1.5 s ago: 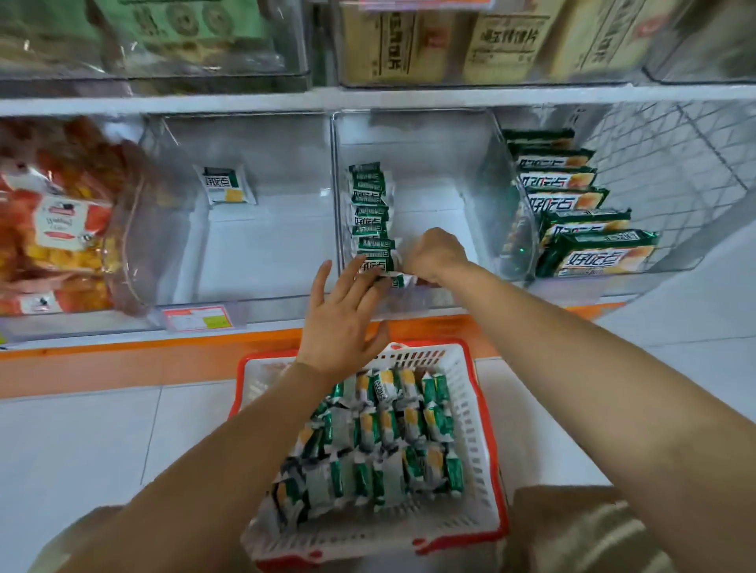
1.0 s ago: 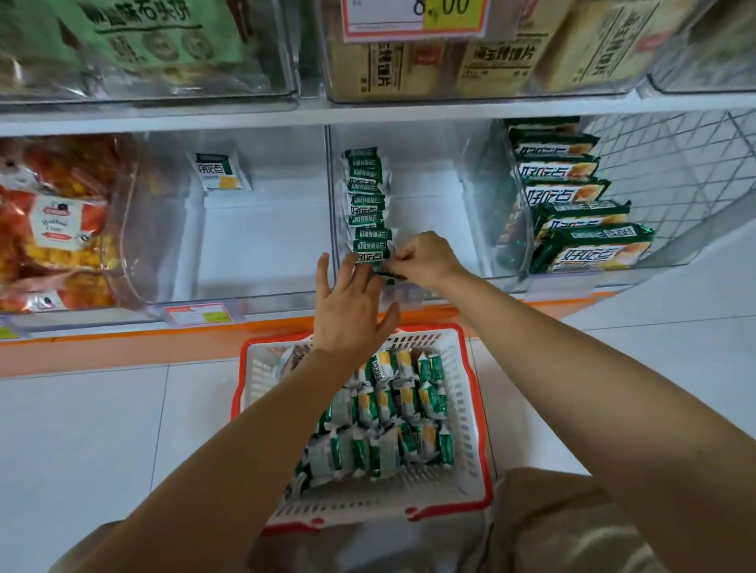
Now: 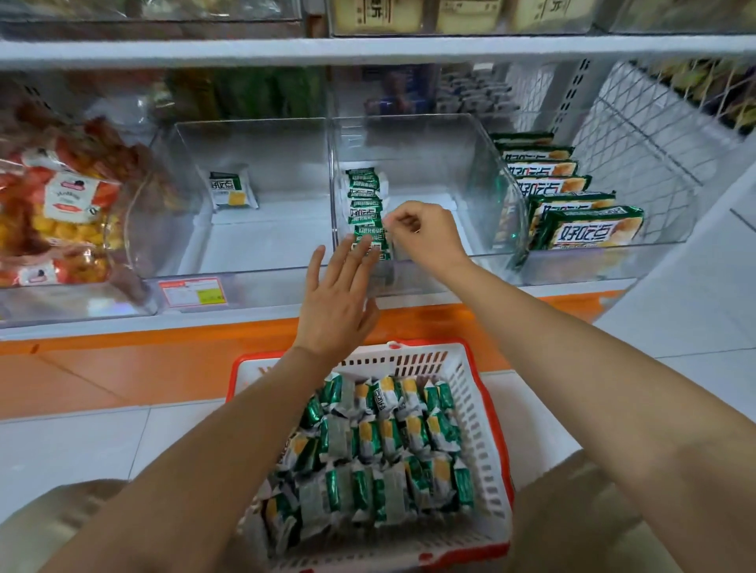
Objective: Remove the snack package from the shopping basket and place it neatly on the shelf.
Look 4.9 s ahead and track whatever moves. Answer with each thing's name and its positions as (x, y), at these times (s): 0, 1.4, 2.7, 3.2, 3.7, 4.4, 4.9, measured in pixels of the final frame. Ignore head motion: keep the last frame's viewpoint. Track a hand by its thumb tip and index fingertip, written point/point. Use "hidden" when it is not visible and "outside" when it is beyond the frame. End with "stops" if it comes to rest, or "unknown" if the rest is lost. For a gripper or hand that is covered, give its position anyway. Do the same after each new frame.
green and white snack packet: (410, 393) (386, 392) (380, 306) (421, 175) (410, 177) (402, 185) (403, 179)
left hand: (373, 296)/(368, 251) (341, 392)/(333, 348) (377, 324)/(370, 293) (355, 209)/(345, 175) (351, 187)/(349, 164) stops
right hand: (388, 222)/(384, 226) (386, 393)/(389, 405) (398, 316)/(402, 276) (432, 174)/(449, 160) (416, 172)/(431, 167) (409, 180)/(410, 171) (415, 173)/(412, 170)

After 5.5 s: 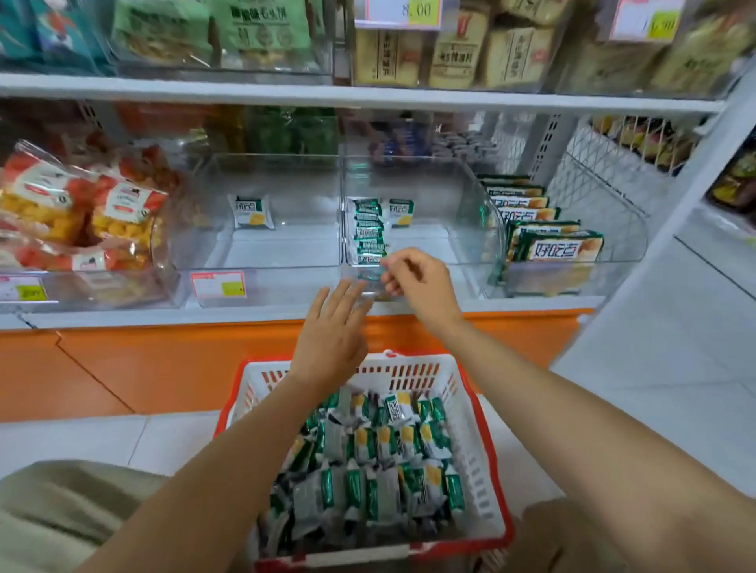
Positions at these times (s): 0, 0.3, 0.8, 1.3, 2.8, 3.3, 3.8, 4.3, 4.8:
green and white snack packet: (386, 442) (386, 442) (386, 444) (383, 377) (403, 220) stops
left hand: (359, 341)/(364, 304) (356, 382)/(353, 343) (334, 398)/(331, 357) (362, 366)/(359, 361) (357, 220)/(359, 198) (356, 221)/(358, 200) (362, 240)/(355, 217) (354, 341)/(356, 320) (329, 381)/(322, 344)
right hand: (393, 262)/(383, 266) (388, 374)/(385, 376) (376, 436)/(384, 428) (391, 378)/(392, 352) (413, 218)/(414, 207) (411, 223)/(414, 207) (408, 222)/(410, 212) (379, 298)/(372, 294) (368, 416)/(373, 415)

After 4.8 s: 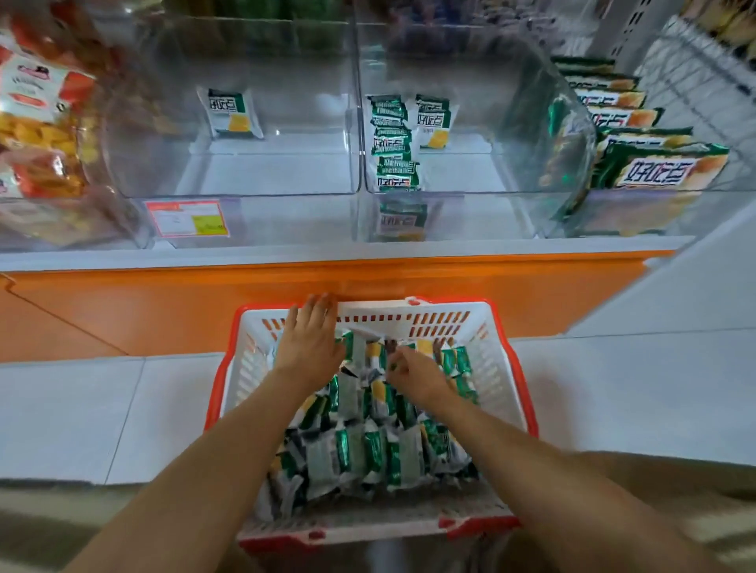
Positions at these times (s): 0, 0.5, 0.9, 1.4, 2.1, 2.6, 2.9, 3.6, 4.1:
green and white snack packet: (382, 398) (385, 398) (401, 333) (406, 229) (458, 133) (434, 142) (438, 142) (434, 134) (434, 134)
left hand: (341, 334)/(332, 291) (339, 339)/(335, 297) (378, 329)/(368, 314) (398, 230)/(393, 206) (396, 128)/(366, 78) (392, 133)/(364, 80) (391, 135)/(365, 83) (396, 229)/(376, 182) (344, 328)/(341, 286)
right hand: (386, 370)/(392, 369) (384, 385)/(393, 369) (410, 340)/(409, 309) (418, 232)/(419, 200) (470, 124)/(479, 112) (440, 134)/(444, 121) (442, 146)/(457, 116) (440, 151)/(436, 143) (387, 327)/(383, 323)

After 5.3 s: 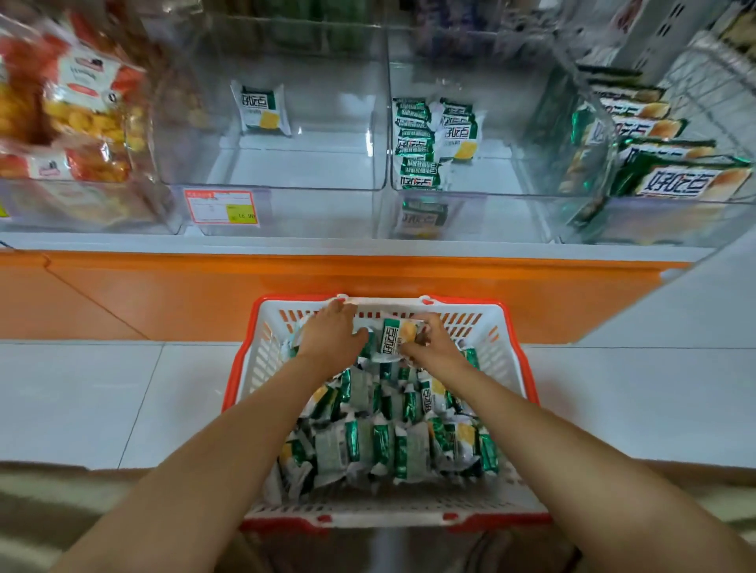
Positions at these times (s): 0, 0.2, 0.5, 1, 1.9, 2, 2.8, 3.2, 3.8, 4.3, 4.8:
green and white snack packet: (399, 337) (405, 307) (412, 287) (489, 113) (462, 148) stops
green and white snack packet: hidden hidden hidden hidden (392, 363) (392, 363) (392, 363) (392, 363) (365, 349) (384, 351) (404, 315)
left hand: (366, 325)/(354, 302) (394, 314)/(386, 311) (406, 285)/(396, 276) (427, 146)/(417, 108) (418, 134)/(402, 92) (417, 133)/(403, 93) (405, 225)/(403, 187) (359, 315)/(360, 276) (329, 338)/(327, 288) (332, 334)/(329, 287) (391, 325)/(378, 319)
right hand: (395, 344)/(410, 317) (398, 326)/(417, 302) (425, 293)/(433, 256) (497, 123)/(518, 95) (467, 156)/(480, 132) (468, 156)/(496, 125) (454, 182)/(457, 170) (406, 303)/(404, 304) (353, 348)/(360, 334) (382, 354)/(389, 336) (396, 336)/(410, 301)

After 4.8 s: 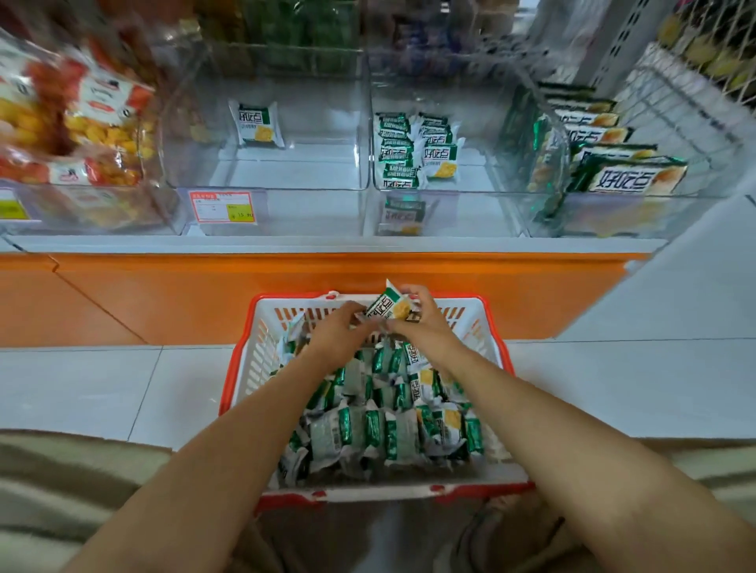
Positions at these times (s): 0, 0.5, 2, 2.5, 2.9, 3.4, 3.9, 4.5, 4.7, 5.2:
green and white snack packet: (391, 307) (411, 239) (443, 169) stops
green and white snack packet: hidden hidden (364, 358) (364, 358) (364, 358) (363, 358) (363, 358) (383, 303) (394, 276) (468, 132)
left hand: (378, 315)/(367, 311) (397, 240)/(390, 225) (396, 168)/(379, 124) (402, 193)/(379, 151) (363, 270)/(362, 245) (320, 313)/(314, 283) (313, 329)/(308, 286) (373, 308)/(367, 301) (389, 279)/(384, 263) (396, 172)/(385, 121)
right hand: (383, 324)/(395, 293) (423, 242)/(425, 214) (446, 169)/(461, 150) (450, 149)/(451, 140) (402, 225)/(403, 231) (355, 340)/(356, 332) (347, 367)/(360, 359) (381, 309)/(386, 283) (395, 283)/(405, 254) (478, 130)/(486, 112)

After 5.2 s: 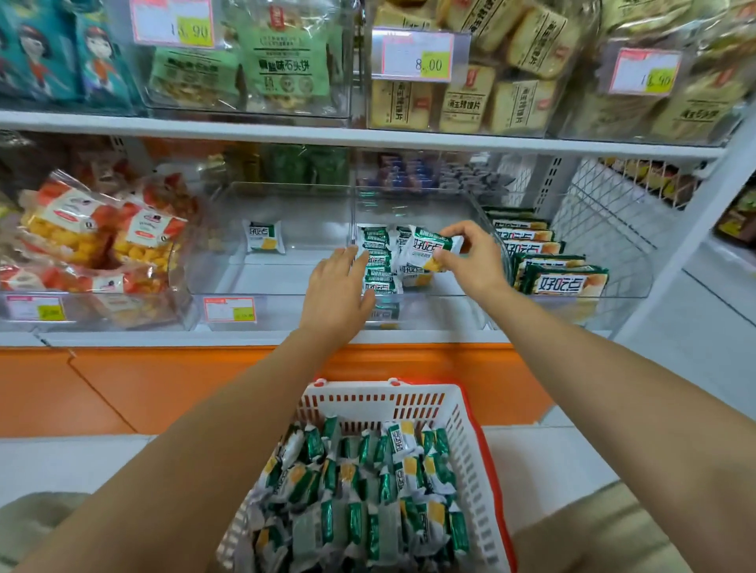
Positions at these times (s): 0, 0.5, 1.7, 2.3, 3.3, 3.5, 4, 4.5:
green and white snack packet: (429, 250) (422, 275) hidden (417, 280) (417, 280) (417, 280) (417, 280) hidden
green and white snack packet: (348, 447) (348, 447) (348, 447) (348, 447) (349, 430) (354, 419) (369, 383) (409, 284)
left hand: (371, 282)/(363, 244) (370, 278)/(359, 246) (360, 324)/(356, 281) (315, 401)/(310, 365) (302, 413)/(297, 375) (315, 413)/(313, 400) (359, 386)/(354, 376) (384, 298)/(375, 269)
right hand: (435, 250)/(441, 237) (428, 277)/(430, 263) (400, 284)/(396, 281) (351, 413)/(346, 404) (349, 431)/(357, 419) (356, 430)/(371, 404) (370, 388)/(379, 369) (415, 289)/(418, 271)

